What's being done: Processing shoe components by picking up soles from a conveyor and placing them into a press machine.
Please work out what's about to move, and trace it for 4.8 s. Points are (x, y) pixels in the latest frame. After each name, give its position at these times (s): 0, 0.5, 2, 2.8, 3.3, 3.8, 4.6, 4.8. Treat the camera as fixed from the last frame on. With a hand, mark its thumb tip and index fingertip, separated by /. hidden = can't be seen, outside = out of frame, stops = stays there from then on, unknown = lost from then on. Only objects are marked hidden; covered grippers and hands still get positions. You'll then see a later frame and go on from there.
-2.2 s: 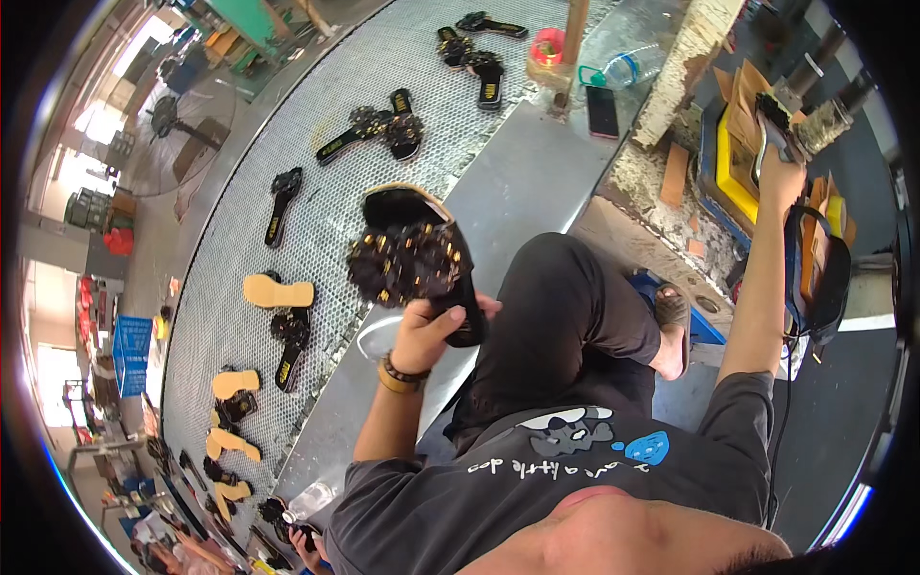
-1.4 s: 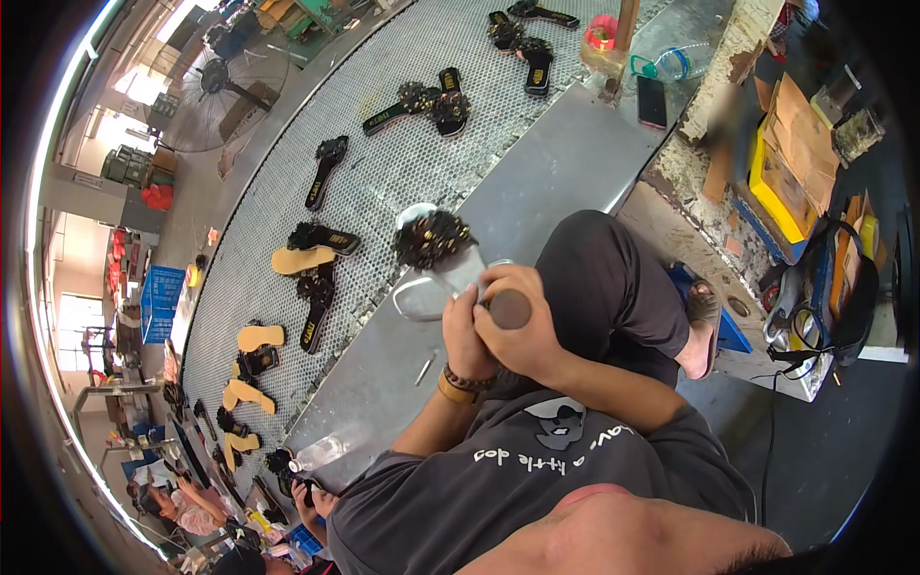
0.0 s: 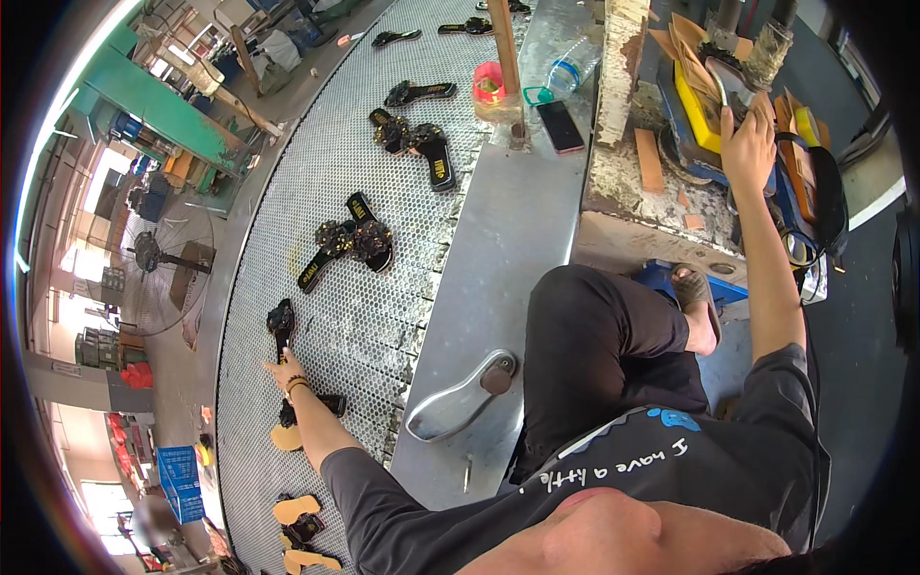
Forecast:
metal shoe last with round peg: (732, 89) (727, 81) (489, 243) (492, 226) (491, 224) (488, 240) stops
black sandal with studded flower: (723, 72) (719, 65) (258, 374) stops
black sandal with studded flower: (282, 329) (307, 333) (360, 488) (358, 485) (363, 478) (362, 477) (362, 468) (363, 464)
left hand: (284, 347)/(266, 364) (329, 348)/(321, 340) (388, 458)/(384, 448) (386, 446)/(383, 438) (391, 440)/(382, 433) (395, 435)/(381, 429) (395, 428)/(385, 422) (396, 425)/(384, 418)
right hand: (726, 110)/(753, 110) (727, 88)/(753, 93) (524, 253)/(521, 233) (525, 238)/(525, 220) (533, 235)/(532, 215) (483, 424)/(463, 408) (484, 389)/(483, 373) (486, 385)/(485, 369)

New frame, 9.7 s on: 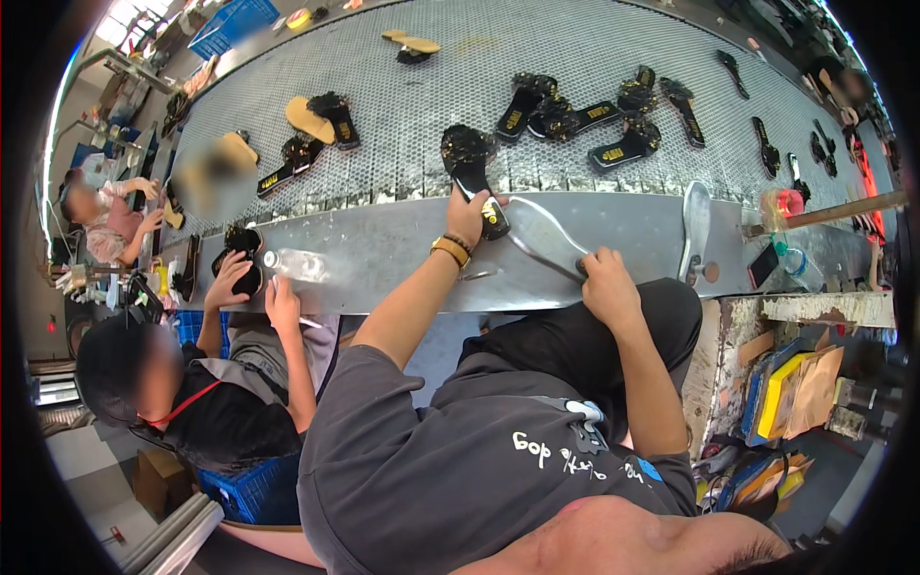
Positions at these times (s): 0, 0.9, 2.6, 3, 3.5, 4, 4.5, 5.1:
metal shoe last with round peg: (548, 239) (657, 302) (807, 406) (814, 409) (810, 414) (701, 293) (696, 300) (797, 407)
black sandal with studded flower: (471, 175) (640, 226) (824, 398) (828, 397) (828, 396) (727, 231) (484, 91) (484, 91)
black sandal with studded flower: (525, 105) (525, 105) (503, 98) (620, 112) (604, 166) (652, 314) (695, 256) (823, 400)
left hand: (485, 193)/(481, 180) (622, 257)/(631, 255) (507, 119)/(492, 100) (605, 124)/(596, 97) (626, 197)/(629, 180) (643, 324)/(654, 325) (689, 322)/(696, 291) (634, 248)/(645, 247)
right hand: (591, 271)/(590, 266) (691, 332)/(720, 324) (790, 397)/(786, 434) (782, 421)/(792, 438) (817, 418)/(807, 442) (689, 346)/(695, 344) (665, 342)/(700, 338) (780, 397)/(775, 429)

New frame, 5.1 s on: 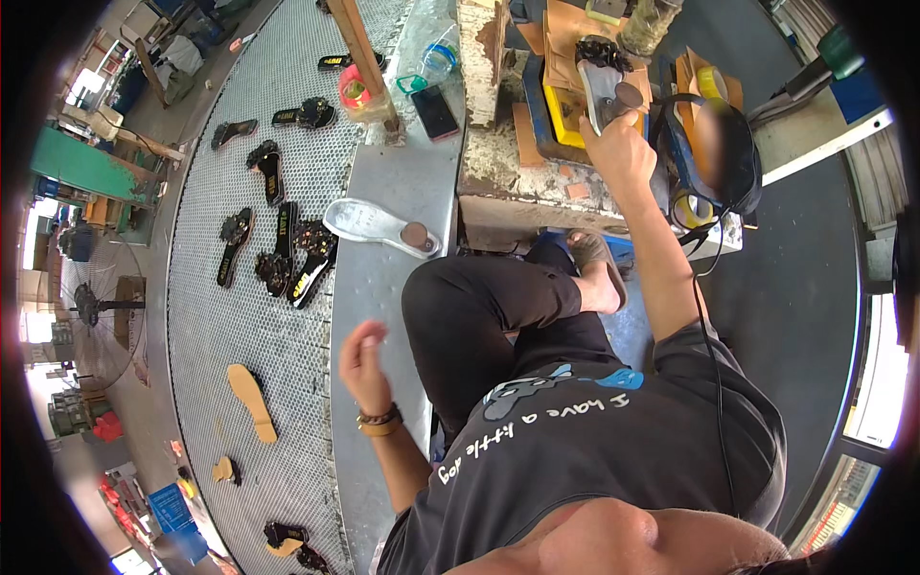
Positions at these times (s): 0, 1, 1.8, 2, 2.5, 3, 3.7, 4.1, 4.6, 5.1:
metal shoe last with round peg: (605, 95) (606, 61) (600, 56) (574, 107) (416, 418) (468, 320) (564, 146) (601, 74) stops
black sandal with studded flower: (599, 66) (598, 36) (595, 34) (574, 85) (264, 420) stops
black sandal with studded flower: (279, 252) (276, 240) (272, 386) (381, 363) (337, 396) (419, 303) hidden hidden hidden hidden
left hand: (372, 340)/(373, 325) (297, 254)/(282, 250) (271, 387)/(282, 361) (413, 358)/(422, 323) (355, 403)/(368, 376) (499, 344)/(456, 297) (349, 386)/(328, 387) (350, 387)/(332, 389) (349, 380)/(333, 382) (349, 376)/(333, 378)
right hand: (587, 119)/(630, 124) (612, 91)/(632, 81) (610, 61)/(623, 56) (581, 106)/(587, 105) (477, 408)/(463, 407) (503, 355)/(506, 303) (628, 132)/(614, 110) (573, 70)/(599, 51) (556, 70)/(572, 45) (593, 81)/(624, 72)

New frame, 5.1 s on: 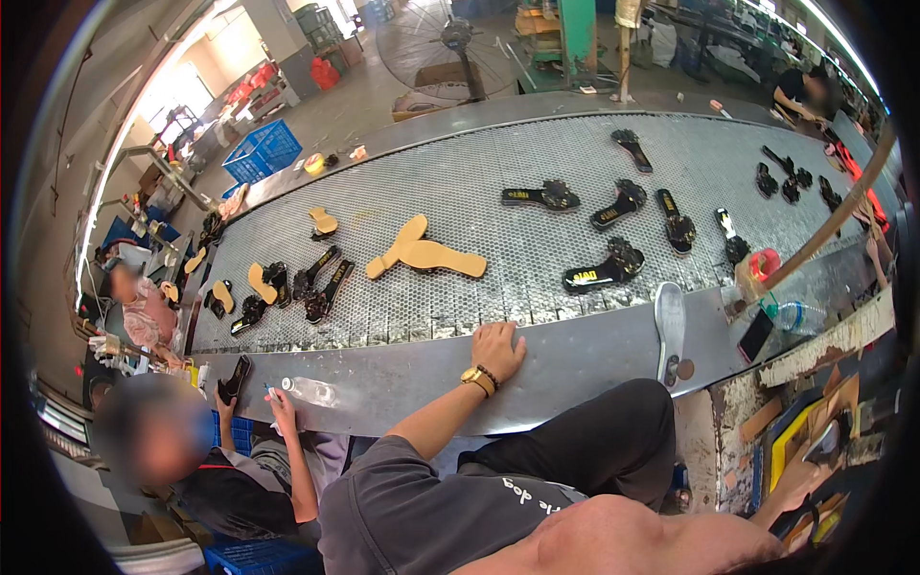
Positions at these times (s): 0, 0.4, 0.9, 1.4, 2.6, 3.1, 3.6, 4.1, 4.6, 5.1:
metal shoe last with round peg: (824, 443) (827, 445) (838, 450) (835, 446) (695, 444) (815, 453) (833, 437) (835, 435) (836, 434) (593, 429)
black sandal with studded flower: hidden (840, 420) (846, 383) (846, 412) (447, 230) stops
black sandal with studded flower: (542, 196) (542, 196) (542, 196) (566, 279) (704, 399) (833, 436) (851, 408) (853, 411) (849, 421) (497, 234)
black sandal with studded flower: (605, 269) (609, 266) (694, 268) stops
black sandal with studded flower: (674, 220) (674, 220) (674, 220) (674, 220) (674, 220) (674, 220) (674, 220) (663, 223) (639, 318) (549, 349)
left hand: (522, 338)/(511, 322) (593, 290)/(582, 260) (537, 182)/(530, 162) (560, 273)/(562, 258) (662, 466)/(686, 432) (638, 466)/(657, 469) (663, 251)/(676, 239) (642, 238)/(642, 219) (620, 336)/(637, 337) (543, 361)/(572, 362)
right hand: (816, 438)/(827, 455) (812, 460)/(824, 470) (817, 477)/(824, 487) (839, 453)/(839, 469) (649, 470)/(682, 463) (792, 451)/(797, 484) (811, 449)/(825, 472) (812, 457)/(820, 473) (826, 443)/(834, 448) (580, 464)/(591, 451)

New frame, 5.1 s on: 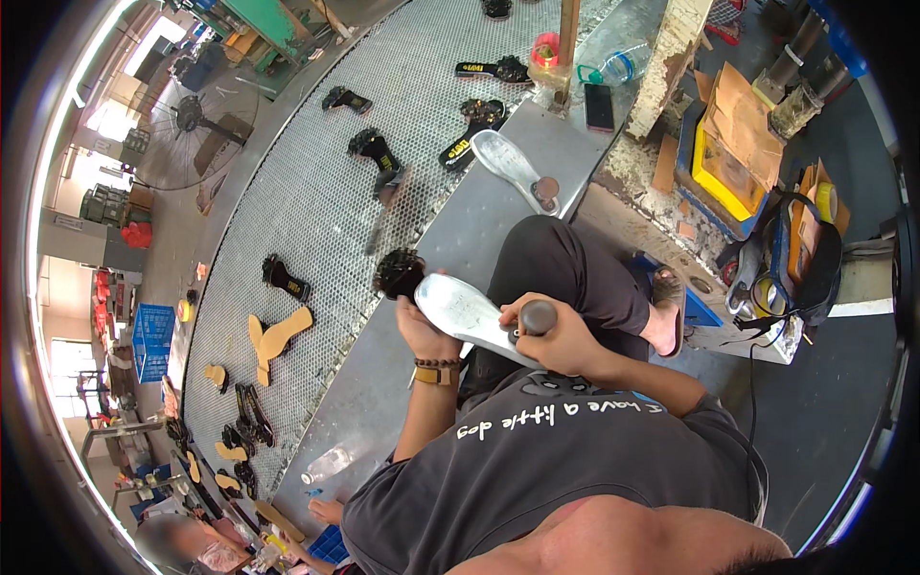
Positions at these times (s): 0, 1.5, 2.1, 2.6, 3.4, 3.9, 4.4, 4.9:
metal shoe last with round peg: (513, 170) (513, 170) (513, 170) (513, 170) (514, 164) (547, 236) (604, 260) (591, 262)
metal shoe last with round peg: (474, 316) (753, 130) (749, 123) (468, 244) (469, 269) stops
black sandal with studded flower: (404, 282) (747, 104) (748, 101) (412, 200) (367, 278) stops
black sandal with studded flower: (375, 151) (356, 166) (356, 211) (387, 266) (441, 254) (476, 178) (604, 229) (584, 236)
left hand: (418, 291)/(442, 270) (396, 185)/(369, 175) (377, 214)/(374, 215) (388, 258)/(402, 251) (439, 250)/(448, 234) (479, 214)/(515, 206) (602, 281)/(611, 253) (591, 285)/(596, 257)
right hand: (519, 341)/(515, 325) (742, 151)/(769, 157) (752, 131)/(766, 137) (463, 276)/(467, 261) (525, 204)/(535, 178) (551, 289)/(559, 268) (573, 320)/(610, 288) (565, 318)/(599, 291)

